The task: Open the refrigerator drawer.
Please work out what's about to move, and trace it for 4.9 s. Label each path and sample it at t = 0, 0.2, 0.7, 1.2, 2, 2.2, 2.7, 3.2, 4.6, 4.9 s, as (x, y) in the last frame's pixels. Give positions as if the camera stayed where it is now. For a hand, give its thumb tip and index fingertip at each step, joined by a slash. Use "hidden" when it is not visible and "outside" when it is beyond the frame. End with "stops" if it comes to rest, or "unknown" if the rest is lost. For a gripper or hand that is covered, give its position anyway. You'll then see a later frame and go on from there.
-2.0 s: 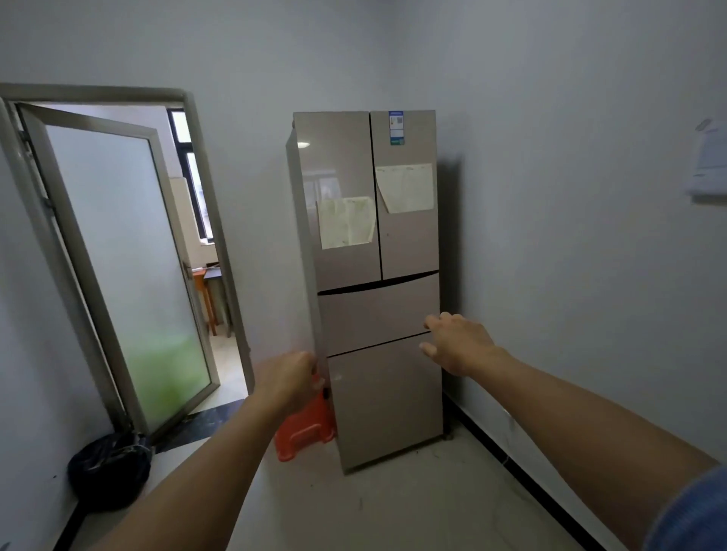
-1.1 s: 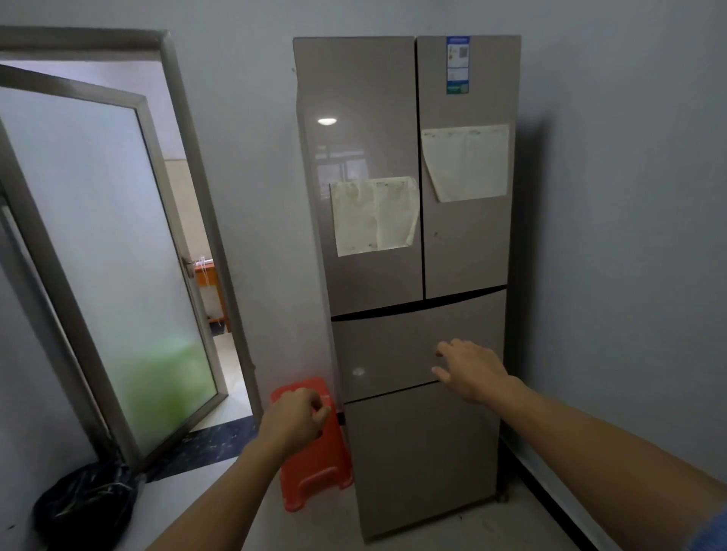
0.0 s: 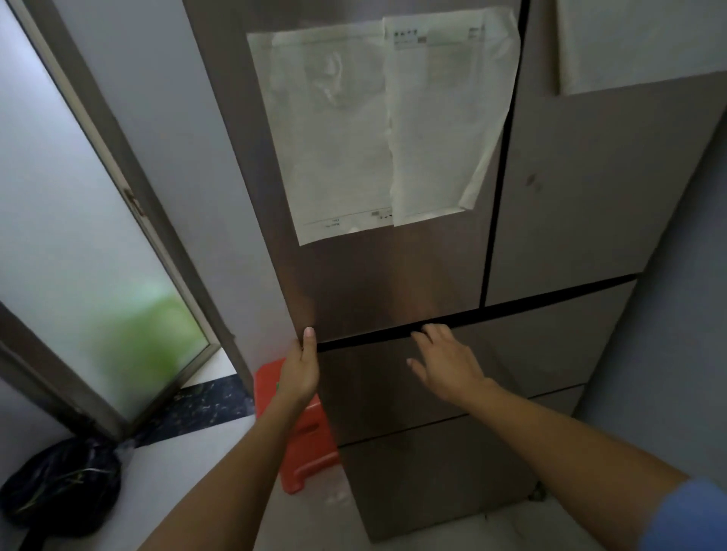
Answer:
brown refrigerator compartment door: (471, 364) (472, 363) (488, 374) (627, 528) outside outside outside (687, 401) stops
clear plastic refrigerator drawer: hidden hidden (417, 330) (417, 330) (417, 330) (417, 330) (417, 330) (417, 330) (440, 364) (450, 373)
left hand: (310, 321)/(312, 334) (312, 326)/(316, 335) (367, 454)/(361, 495) (519, 518)/(510, 545) outside outside outside (571, 433)/(572, 446) (371, 360)/(391, 355) (383, 392)/(402, 390)
right hand: (406, 355)/(414, 329) (406, 351)/(415, 327) (457, 409)/(470, 400) outside outside outside outside outside (534, 323)/(525, 327) (564, 349)/(551, 352)

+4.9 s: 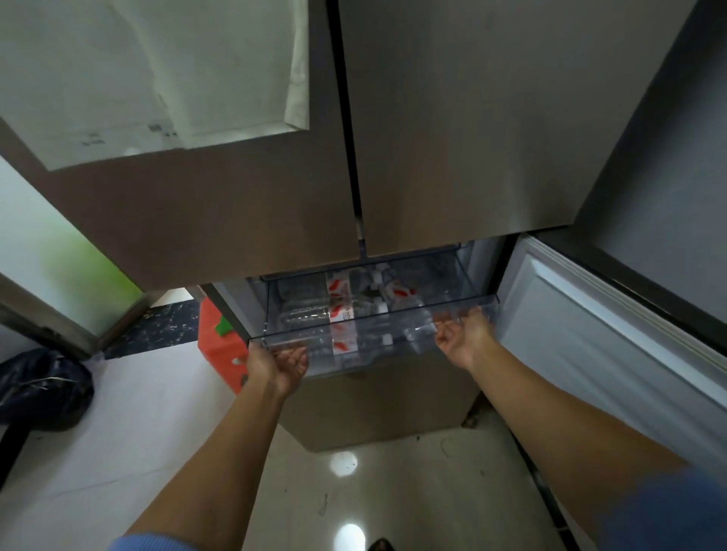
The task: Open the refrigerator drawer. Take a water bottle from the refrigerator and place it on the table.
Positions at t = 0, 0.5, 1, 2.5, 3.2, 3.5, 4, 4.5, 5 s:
clear plastic refrigerator drawer: (373, 318) (378, 345) stops
clear water bottle with red label: (327, 312) (327, 312) (327, 312) (325, 311) (306, 348) outside hidden hidden hidden
clear water bottle with red label: (335, 339) (335, 339) (335, 339) (468, 335) (437, 329) (312, 451) hidden hidden hidden
left hand: (261, 343)/(290, 339) (278, 408)/(298, 399) (279, 407)/(297, 431) (382, 322)/(390, 310) (301, 312)/(281, 309) outside unknown
right hand: (472, 307)/(454, 311) (493, 365)/(482, 371) (443, 352)/(439, 384) (545, 325)/(546, 342) (488, 276)/(503, 281) (281, 415)/(316, 384) unknown

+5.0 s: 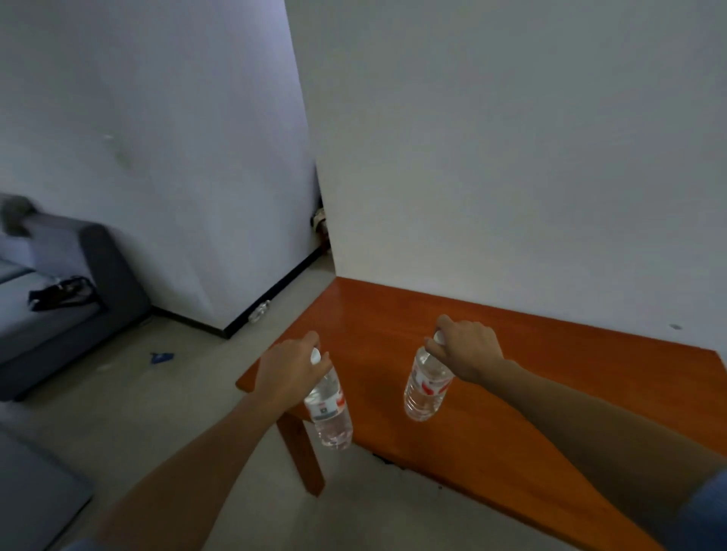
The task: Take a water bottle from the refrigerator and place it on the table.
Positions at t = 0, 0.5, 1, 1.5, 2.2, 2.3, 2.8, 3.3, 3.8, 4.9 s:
clear water bottle with red label: (327, 403) (305, 316) (332, 277) (355, 275) (357, 275) (357, 275) (357, 275) hidden hidden hidden
clear water bottle with red label: (428, 381) (366, 308) (362, 269) (371, 266) (370, 266) (370, 266) (370, 266) hidden hidden hidden
left hand: (329, 350)/(317, 353) (307, 277)/(300, 277) (331, 242)/(327, 243) (352, 245)/(351, 244) (352, 243)/(355, 243) (362, 246)/(367, 246) (487, 340)/(494, 341) outside unknown
right hand: (422, 333)/(439, 329) (363, 274)/(377, 273) (363, 241)/(374, 244) (364, 245)/(373, 245) (381, 255)/(393, 248) (391, 261)/(405, 255) (526, 405)/(561, 404) unknown

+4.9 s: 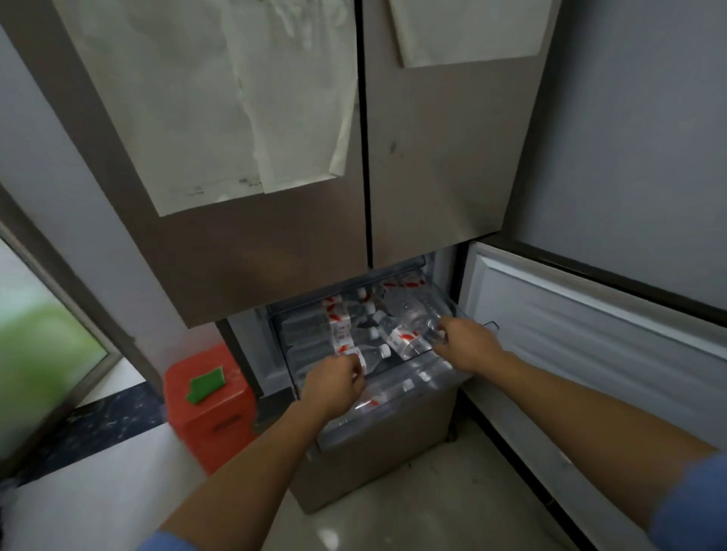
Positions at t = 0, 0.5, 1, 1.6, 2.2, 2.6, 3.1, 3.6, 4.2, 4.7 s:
clear water bottle with red label: (409, 312) (409, 312) (396, 306) (402, 303) (389, 332) (334, 351) (317, 360) (319, 348) outside hidden
clear water bottle with red label: (327, 318) (327, 318) (327, 318) (327, 318) (327, 318) (327, 321) (326, 326) (378, 301) outside hidden
left hand: (364, 371)/(360, 373) (366, 362)/(362, 376) (367, 363)/(363, 373) (361, 357)/(353, 362) (335, 311)/(344, 323) (285, 319)/(287, 334) (285, 319)/(281, 337) (298, 296)/(282, 311) outside unknown
right hand: (431, 343)/(439, 332) (393, 310)/(413, 306) (406, 322)/(417, 314) (408, 309)/(419, 309) (418, 315)/(401, 318) (359, 306)/(360, 305) (357, 304)/(361, 313) (390, 258)/(404, 264) outside unknown

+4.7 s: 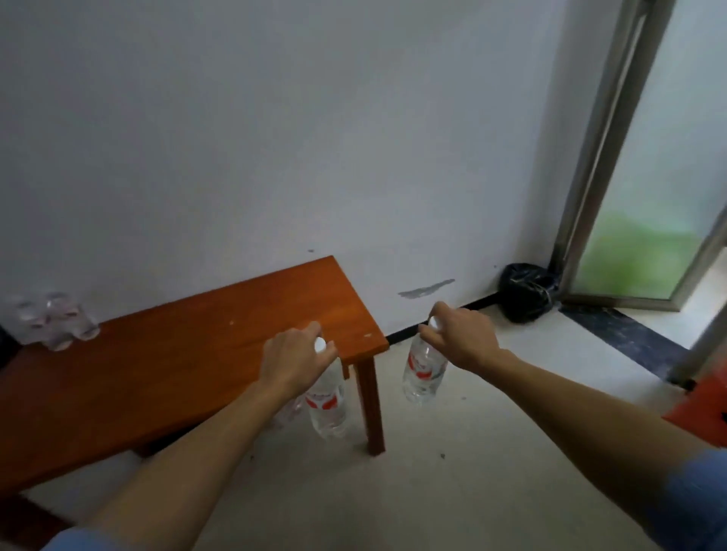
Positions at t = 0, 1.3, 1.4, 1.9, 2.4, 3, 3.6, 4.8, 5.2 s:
clear water bottle with red label: (325, 394) outside outside outside (5, 314) outside hidden hidden hidden
clear water bottle with red label: (425, 364) (43, 321) (30, 314) (38, 300) (34, 301) (5, 297) hidden hidden hidden
left hand: (336, 335)/(322, 341) outside outside (4, 307)/(4, 307) (15, 307)/(17, 301) (62, 281)/(67, 283) (215, 360)/(222, 360) outside outside
right hand: (417, 322)/(434, 317) (46, 304)/(63, 300) (38, 299)/(55, 294) (44, 297)/(54, 290) (42, 302)/(54, 293) (108, 296)/(124, 290) (256, 410)/(282, 407) outside outside

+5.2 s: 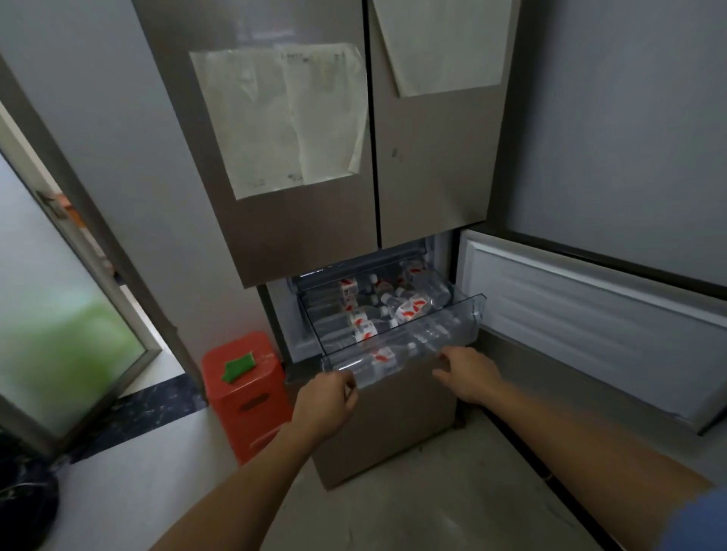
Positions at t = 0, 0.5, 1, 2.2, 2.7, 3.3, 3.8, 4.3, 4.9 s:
clear water bottle with red label: (407, 315) (407, 315) (405, 313) (342, 318) (345, 307) (341, 313) outside hidden hidden
clear water bottle with red label: (356, 335) (356, 335) (356, 335) (366, 330) (376, 295) (397, 279) outside hidden hidden
left hand: (356, 385)/(355, 387) (376, 323)/(373, 327) (374, 328)/(367, 335) (320, 290)/(312, 303) (338, 273)/(323, 288) (321, 271)/(303, 280) outside unknown
right hand: (431, 369)/(437, 357) (413, 300)/(420, 292) (408, 323)/(413, 311) (376, 312)/(382, 323) (383, 272)/(392, 279) (385, 239)/(397, 238) (180, 542)/(208, 499) unknown

